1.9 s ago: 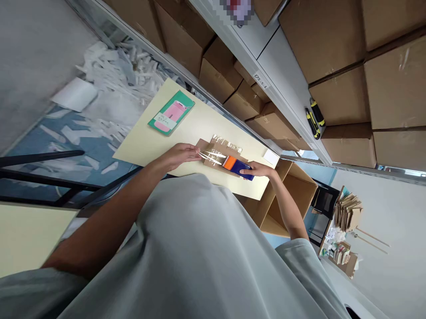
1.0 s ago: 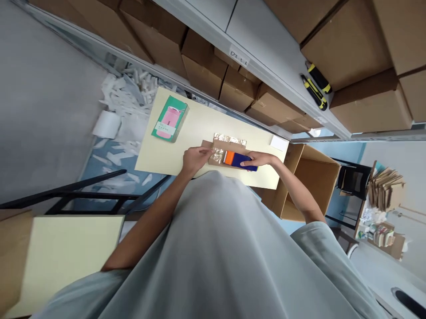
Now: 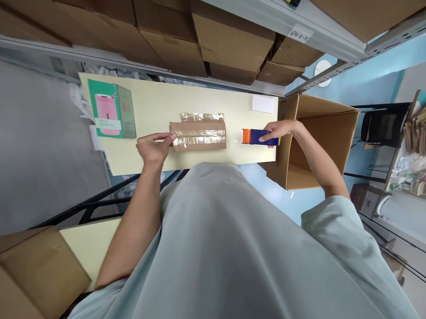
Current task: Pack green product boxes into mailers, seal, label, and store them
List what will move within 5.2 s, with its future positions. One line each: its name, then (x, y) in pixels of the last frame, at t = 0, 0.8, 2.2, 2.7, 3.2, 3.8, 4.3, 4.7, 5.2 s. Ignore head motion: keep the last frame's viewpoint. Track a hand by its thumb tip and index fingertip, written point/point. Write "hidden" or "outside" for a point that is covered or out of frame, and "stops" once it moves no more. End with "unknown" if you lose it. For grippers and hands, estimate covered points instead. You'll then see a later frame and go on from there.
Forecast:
small brown cardboard mailer box: (199, 134) (199, 134) (199, 134) (201, 134) (205, 136) (196, 129) (195, 132) (194, 137) (189, 133)
orange and blue tape dispenser: (259, 136) (246, 136) outside stops
left hand: (174, 136)/(172, 135) (174, 136)/(165, 128) (157, 136)/(148, 125) (197, 137)/(180, 131) (180, 128)/(184, 127) (162, 137)/(167, 141) (147, 119)/(164, 125) (146, 135)/(163, 139) (178, 150)/(179, 140)
right hand: (258, 144)/(267, 143) (234, 144)/(237, 144) (215, 93)/(217, 70) (205, 130)/(227, 122) (222, 127)/(226, 125) (215, 141)/(218, 135) (219, 126)/(219, 124) (224, 140)/(221, 139) (209, 129)/(204, 124)

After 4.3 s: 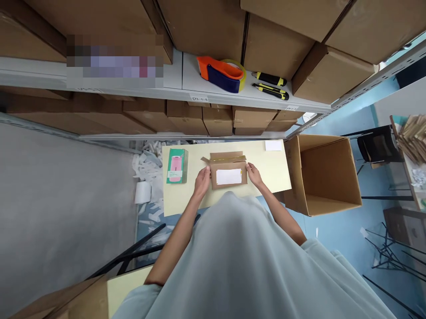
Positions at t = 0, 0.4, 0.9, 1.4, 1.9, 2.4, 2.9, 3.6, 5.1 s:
small brown cardboard mailer box: (228, 171) (228, 175) (225, 172) (225, 173) (235, 170) (235, 172) (202, 215) outside outside
left hand: (207, 165)/(211, 169) (204, 176)/(209, 179) (222, 184)/(221, 177) (223, 190)/(215, 176) (227, 186)/(221, 161) (223, 186)/(220, 167) (205, 237)/(180, 228) outside outside
right hand: (247, 163)/(245, 163) (252, 172)/(248, 173) (242, 166)/(238, 163) (239, 167)/(233, 154) (248, 164)/(253, 155) unknown

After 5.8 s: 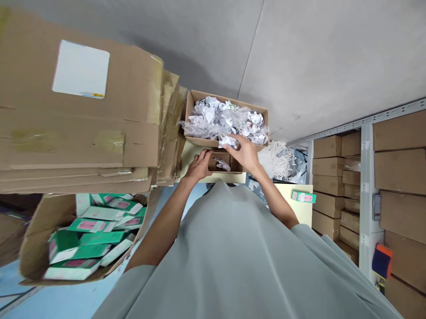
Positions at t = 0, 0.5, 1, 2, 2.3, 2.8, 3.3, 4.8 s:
small brown cardboard mailer box: (224, 163) (224, 162) (226, 162) (226, 162) (226, 163) (257, 198) (284, 241) (296, 239)
crumpled white paper wad: (223, 165) (223, 165) (223, 165) (223, 165) (223, 166) (254, 197) (280, 235) (287, 233)
crumpled white paper wad: (228, 142) (235, 161) (235, 160) (235, 160) (236, 162) (266, 203) (284, 248) (318, 243)
left hand: (210, 172)/(213, 152) (210, 172)/(213, 152) (210, 172)/(213, 151) (210, 173)/(212, 152) (211, 174)/(214, 154) (239, 197)/(256, 183) (273, 229)/(293, 230) (299, 204)/(299, 198)
right hand: (223, 145)/(226, 135) (236, 153)/(236, 146) (251, 137)/(251, 135) (262, 137)/(259, 137) (254, 144)/(253, 142) (272, 209)/(276, 207) (294, 261)/(288, 256) (320, 241)/(319, 236)

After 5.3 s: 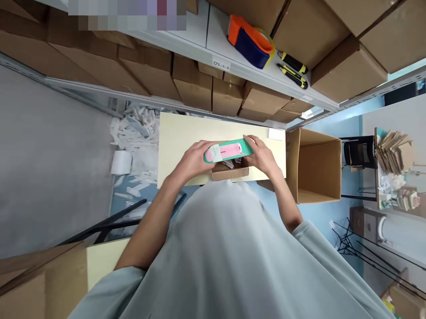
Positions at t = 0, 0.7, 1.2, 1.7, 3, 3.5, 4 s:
small brown cardboard mailer box: (230, 167) (230, 167) (228, 160) (224, 168) (92, 313) (90, 317) outside
green and pink product box: (228, 151) (227, 161) (226, 160) (223, 166) (101, 300) (97, 304) outside
left hand: (211, 162)/(216, 145) (215, 166)/(221, 157) (209, 169)/(203, 159) (205, 178)/(203, 168) outside outside outside
right hand: (246, 155)/(241, 136) (242, 160)/(237, 156) (246, 164)/(246, 160) (244, 166)/(241, 163) outside outside outside

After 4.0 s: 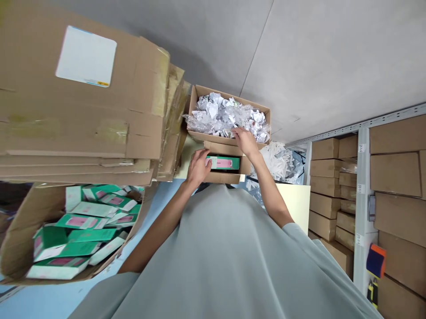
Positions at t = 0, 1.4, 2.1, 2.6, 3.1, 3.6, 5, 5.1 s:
small brown cardboard mailer box: (223, 164) (225, 163) (223, 163) (228, 166) (284, 216) (312, 250) (311, 242) (314, 243)
green and pink product box: (223, 163) (224, 163) (221, 164) (225, 166) (272, 208) (296, 237) (300, 237) (300, 237)
crumpled white paper wad: (234, 133) (214, 161) (216, 163) (218, 165) (268, 201) (294, 231) (297, 234) (297, 234)
crumpled white paper wad: hidden (258, 136) (229, 166) (232, 167) (273, 215) (293, 242) stops
left hand: (210, 159)/(212, 150) (207, 161)/(211, 152) (202, 160)/(202, 149) (200, 162)/(195, 155) (262, 190)/(262, 182) (293, 219)/(294, 213) (288, 233)/(289, 235) (292, 233)/(291, 233)
right hand: (236, 134)/(229, 132) (257, 135)/(255, 132) (238, 163)/(239, 158) (250, 173)/(249, 174) (288, 233)/(281, 235) (301, 260)/(292, 260) (286, 254)/(287, 247) (292, 254)/(289, 248)

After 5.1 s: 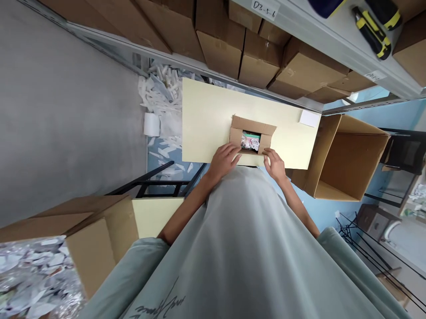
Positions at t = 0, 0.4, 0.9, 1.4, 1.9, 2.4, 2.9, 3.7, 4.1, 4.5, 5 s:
small brown cardboard mailer box: (251, 140) (255, 137) (256, 144) (257, 143) (258, 163) stops
orange and blue tape dispenser: (328, 6) (328, 6) (328, 6) (328, 6) (328, 6) outside (284, 109) (260, 156) (261, 161) (248, 170) (253, 165)
left hand: (239, 155)/(243, 150) (244, 137)/(234, 114) (235, 140)/(235, 138) (233, 139)/(235, 141) (237, 114)/(239, 116) (304, 43)/(299, 53) (264, 137)/(265, 131) (244, 154)/(253, 140) (246, 164)/(244, 165) (233, 158)/(233, 159) (224, 146)/(224, 147)
right hand: (265, 157)/(261, 153) (264, 142)/(280, 125) (265, 150)/(263, 148) (265, 144)/(260, 140) (281, 107)/(277, 102) outside (272, 132)/(269, 121) (257, 168)/(256, 158) (258, 174)/(258, 164) (247, 179)/(252, 175) (253, 175)/(263, 174)

